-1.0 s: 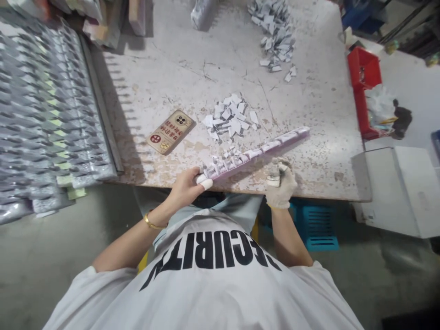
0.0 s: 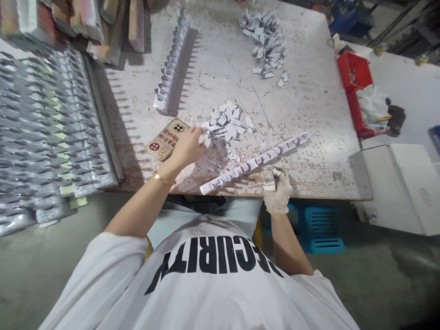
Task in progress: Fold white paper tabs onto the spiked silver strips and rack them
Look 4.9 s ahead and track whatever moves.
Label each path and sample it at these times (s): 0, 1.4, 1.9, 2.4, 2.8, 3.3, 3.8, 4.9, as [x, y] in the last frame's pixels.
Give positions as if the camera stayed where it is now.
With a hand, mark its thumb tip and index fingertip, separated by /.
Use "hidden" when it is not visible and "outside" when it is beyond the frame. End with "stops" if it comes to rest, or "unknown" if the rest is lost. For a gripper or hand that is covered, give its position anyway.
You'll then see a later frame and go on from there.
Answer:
spiked silver strip with white tabs: [255, 163] [255, 163] [255, 163] [255, 163] [247, 167] [242, 166] [249, 164] [247, 163]
white paper tab: hidden [245, 185] [247, 207] [249, 188] hidden hidden hidden hidden
left hand: [202, 147]/[206, 140] [242, 188]/[228, 197] [248, 218]/[226, 221] [237, 211]/[229, 198] [213, 191]/[211, 186] [208, 194]/[206, 192] [227, 147]/[240, 146] [244, 164]/[230, 169]

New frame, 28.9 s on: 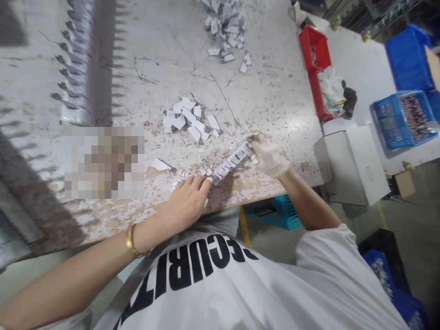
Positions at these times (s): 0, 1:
left hand: [199, 195]/[209, 186] [209, 201]/[210, 190]

